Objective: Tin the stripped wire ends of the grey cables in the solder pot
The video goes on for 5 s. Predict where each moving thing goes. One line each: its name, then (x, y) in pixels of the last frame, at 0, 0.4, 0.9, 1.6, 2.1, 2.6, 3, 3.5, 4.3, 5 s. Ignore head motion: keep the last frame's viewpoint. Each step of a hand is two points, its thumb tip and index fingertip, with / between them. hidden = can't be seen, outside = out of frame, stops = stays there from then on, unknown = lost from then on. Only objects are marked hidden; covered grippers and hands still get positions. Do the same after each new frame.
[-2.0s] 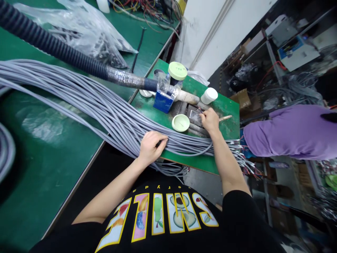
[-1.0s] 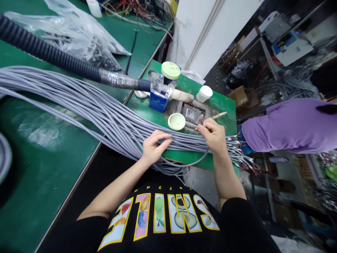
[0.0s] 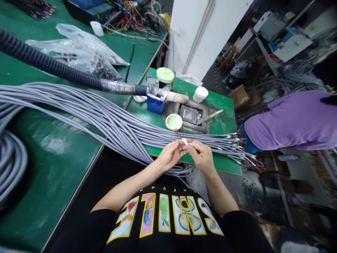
grey cable with stripped ends: (187, 145) (190, 161) (184, 159) (185, 159) (202, 171) (200, 149) (196, 148) (195, 148) (199, 146) (205, 131)
left hand: (181, 140)/(187, 142) (187, 148)/(189, 150) (185, 154)/(185, 157) (177, 144)/(179, 147) (175, 141)/(180, 141) (155, 137)/(156, 135) stops
right hand: (186, 147)/(182, 152) (184, 143)/(184, 142) (202, 128)/(199, 133) (187, 144)/(182, 140) (188, 140)/(183, 132) (181, 116)/(177, 115) (175, 117)/(172, 116) (174, 118)/(172, 117) (180, 113)/(177, 113) (194, 102)/(193, 104)

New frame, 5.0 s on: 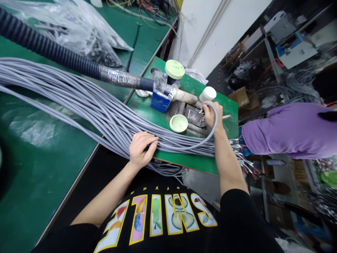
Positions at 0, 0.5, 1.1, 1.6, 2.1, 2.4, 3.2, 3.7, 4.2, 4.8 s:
grey cable with stripped ends: (210, 136) (218, 167) (194, 169) (192, 170) (193, 170) (191, 170) (207, 164) hidden hidden hidden
grey cable with stripped ends: hidden hidden hidden hidden hidden hidden hidden (189, 168) (195, 171) (195, 171)
left hand: (157, 142)/(158, 140) (166, 143)/(169, 141) (196, 161)/(191, 168) (194, 158)/(186, 160) (193, 158)/(186, 160) (195, 164)/(193, 166) (195, 164)/(194, 162) (190, 159)/(190, 157) (200, 168)/(195, 166) (194, 155)/(191, 152)
right hand: (202, 105)/(201, 106) (206, 133)/(203, 126) (191, 170)/(192, 178) (190, 171)/(189, 181) (190, 170)/(190, 180) (188, 172)/(190, 182) (231, 169)/(220, 159) (194, 184)/(190, 187) (194, 171)/(190, 176) (194, 171)/(188, 172)

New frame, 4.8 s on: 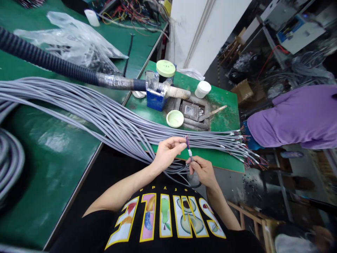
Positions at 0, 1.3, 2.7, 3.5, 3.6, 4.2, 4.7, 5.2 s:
grey cable with stripped ends: (192, 160) (188, 157) (193, 160) (191, 158) (191, 158) (198, 173) (205, 171) (203, 162)
left hand: (187, 144)/(186, 142) (185, 143)/(185, 142) (191, 144)/(186, 147) (189, 142)/(185, 144) (189, 142)/(184, 144) (190, 148)/(186, 151) (169, 137)/(168, 139) (166, 137)/(166, 140)
right hand: (191, 161)/(186, 163) (188, 159)/(182, 158) (190, 154)/(186, 157) (188, 154)/(184, 157) (188, 154)/(183, 156) (193, 146)/(188, 147) (194, 135)/(193, 140) (176, 118)/(177, 121)

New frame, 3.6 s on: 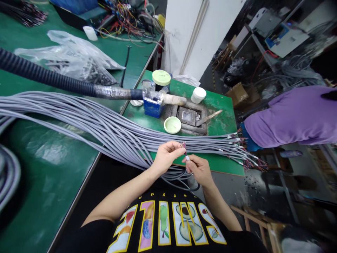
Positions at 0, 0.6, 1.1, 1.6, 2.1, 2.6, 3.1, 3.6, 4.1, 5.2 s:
grey cable with stripped ends: (190, 164) (197, 180) (204, 177) (202, 167) (201, 166) (207, 162) (207, 162) (203, 164) (202, 164) (207, 163)
left hand: (187, 149)/(182, 151) (187, 155)/(184, 157) (167, 144)/(165, 147) (164, 145)/(164, 147) stops
right hand: (187, 160)/(182, 163) (191, 152)/(186, 153) (191, 141)/(191, 146) (173, 125)/(175, 128) (175, 123)/(177, 125) (192, 115)/(193, 116) (191, 115)/(192, 116) (178, 122)/(180, 125) (173, 124)/(176, 126) (191, 115)/(192, 116)

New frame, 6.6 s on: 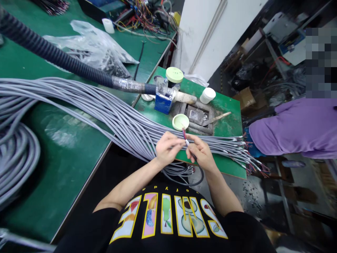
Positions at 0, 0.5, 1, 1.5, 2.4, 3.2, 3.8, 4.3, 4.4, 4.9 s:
grey cable with stripped ends: (202, 176) (198, 174) (189, 174) (184, 176) (188, 161) (186, 159) (183, 168) (182, 173) stops
left hand: (183, 142)/(184, 141) (188, 145)/(193, 152) (191, 158)/(190, 169) (185, 159)/(185, 169) (191, 160)/(186, 160) (190, 160)/(183, 159) (181, 150)/(183, 154) (178, 152)/(180, 159) (178, 153)/(180, 159) (179, 154)/(179, 162)
right hand: (187, 145)/(182, 136) (191, 149)/(187, 140) (195, 149)/(193, 150) (191, 151)/(188, 148) (187, 146)/(189, 150) (185, 146)/(189, 153) (195, 147)/(192, 148) (187, 143)/(186, 145) (186, 143)/(185, 146) (180, 141)/(181, 141)

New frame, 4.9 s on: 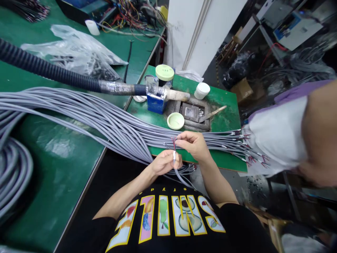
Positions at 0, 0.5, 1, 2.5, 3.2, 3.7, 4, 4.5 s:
grey cable with stripped ends: (179, 175) (175, 174) (176, 171) (219, 152) (216, 152) (225, 149) (219, 144) (215, 141)
left hand: (174, 154)/(176, 162) (168, 153)/(170, 160) (169, 149)/(172, 155) (153, 138)/(156, 135) stops
right hand: (174, 142)/(175, 141) (175, 141)/(176, 143) (184, 151)/(178, 151) (182, 111)/(179, 112) (182, 115)/(179, 117) (200, 101)/(196, 102) (203, 96)/(200, 99) (199, 97)/(197, 100)

